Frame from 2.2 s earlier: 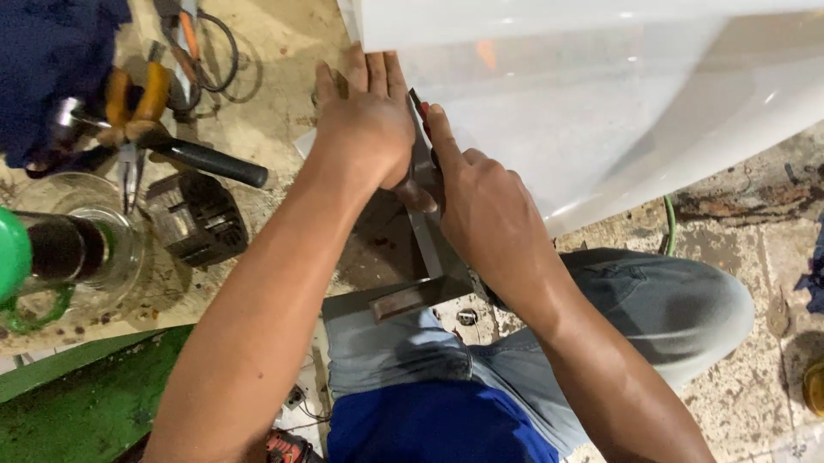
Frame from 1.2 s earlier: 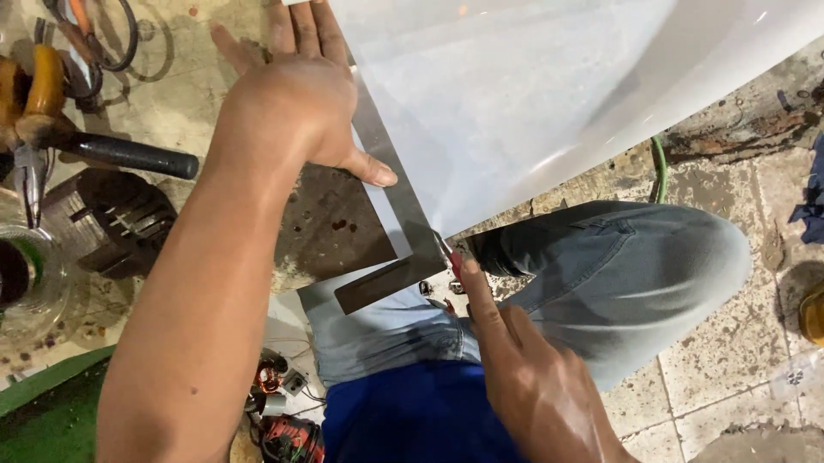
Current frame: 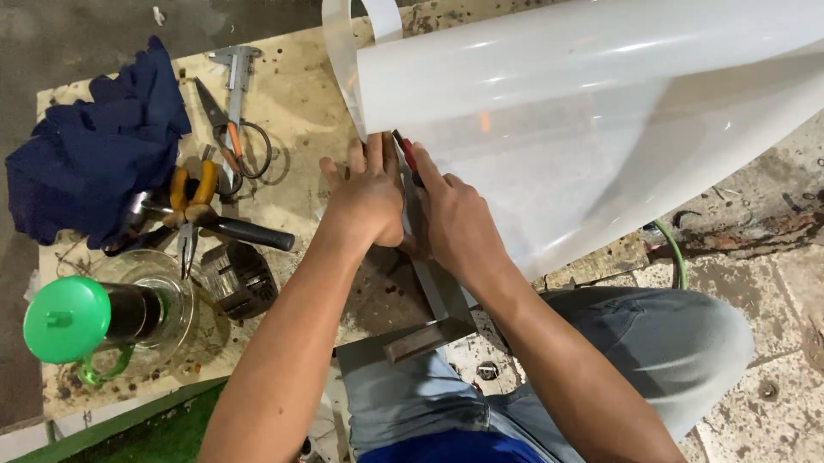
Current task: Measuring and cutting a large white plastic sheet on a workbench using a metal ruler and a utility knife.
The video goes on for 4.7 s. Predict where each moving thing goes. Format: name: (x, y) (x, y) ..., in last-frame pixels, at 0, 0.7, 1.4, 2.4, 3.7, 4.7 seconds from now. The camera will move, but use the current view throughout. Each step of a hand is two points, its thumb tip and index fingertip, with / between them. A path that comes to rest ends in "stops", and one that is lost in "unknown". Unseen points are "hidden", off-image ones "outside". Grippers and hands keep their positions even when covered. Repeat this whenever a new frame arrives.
red utility knife: (408, 153) (406, 157) (458, 269) (489, 340) (415, 180) (487, 331)
left hand: (381, 229)/(388, 147) (379, 204)/(392, 147) (427, 248)/(395, 136) (428, 258)/(391, 135) (367, 212)/(388, 138) (431, 261)/(391, 136)
right hand: (423, 193)/(416, 146) (406, 234)/(418, 158) (505, 348)/(468, 273) (520, 406)/(502, 345) (427, 240)/(424, 177) (539, 405)/(497, 338)

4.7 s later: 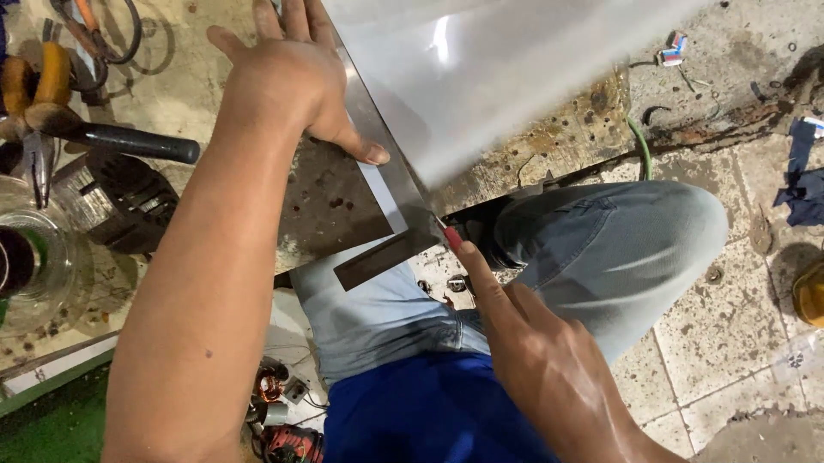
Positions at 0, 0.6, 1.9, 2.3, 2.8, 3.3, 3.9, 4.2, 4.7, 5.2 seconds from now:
red utility knife: (452, 238) (358, 55) outside outside outside (312, 15) (330, 31) (328, 31) outside outside
metal L-shaped square ruler: (400, 186) (389, 180) (395, 196) (395, 196) (398, 192) (402, 192) (386, 187) (380, 170) (395, 190) (387, 163)
large white plastic sheet: (489, 58) (489, 58) (489, 58) (489, 58) (489, 58) (489, 58) (489, 58) (489, 58) outside outside
left hand: (383, 164)/outside (382, 167)/outside (337, 133)/outside (353, 140)/outside (351, 132)/outside (329, 93)/outside (276, 103)/outside (292, 60)/outside (341, 95)/outside (310, 86)/outside
right hand: (512, 312)/(463, 245) (413, 133)/(380, 42) (359, 89)/outside (352, 59)/outside (355, 64)/outside (360, 100)/(323, 8) (374, 110)/(345, 31) (359, 114)/(349, 34) (347, 66)/outside (382, 53)/outside

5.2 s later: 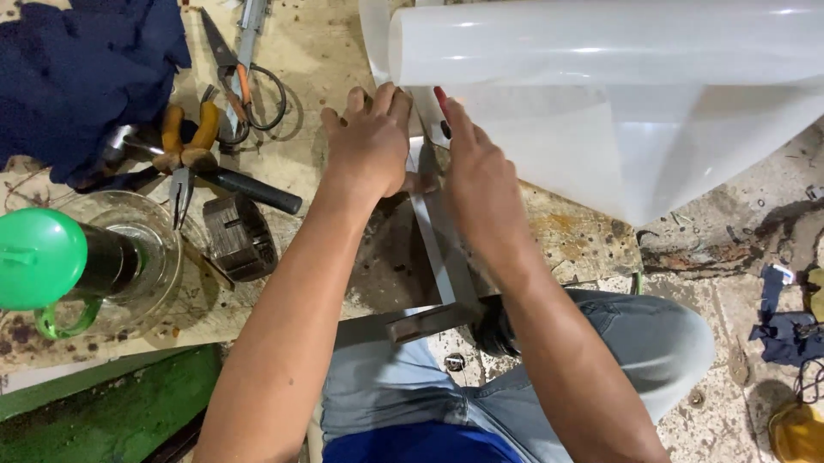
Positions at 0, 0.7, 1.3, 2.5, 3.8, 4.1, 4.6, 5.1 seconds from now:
red utility knife: (440, 99) (430, 117) (443, 122) (432, 116) (425, 121) stops
metal L-shaped square ruler: (445, 244) (447, 255) (445, 249) (441, 247) (450, 267) (458, 260) (466, 251) (467, 250)
large white plastic sheet: (599, 90) (600, 97) (607, 101) (607, 101) (616, 57) (608, 57) (561, 49) (561, 49)
left hand: (399, 173)/(402, 98) (385, 157)/(404, 90) (394, 164)/(406, 91) (374, 162)/(402, 96) (361, 183)/(388, 119) (364, 168)/(400, 93) (439, 194)/(406, 83) (391, 141)/(409, 85)
right hand: (473, 167)/(448, 103) (457, 171)/(443, 116) (459, 168)/(458, 118) (454, 183)/(448, 118) (450, 187)/(433, 127) (450, 179)/(433, 126) (465, 177)/(436, 116) (457, 174)/(438, 120)

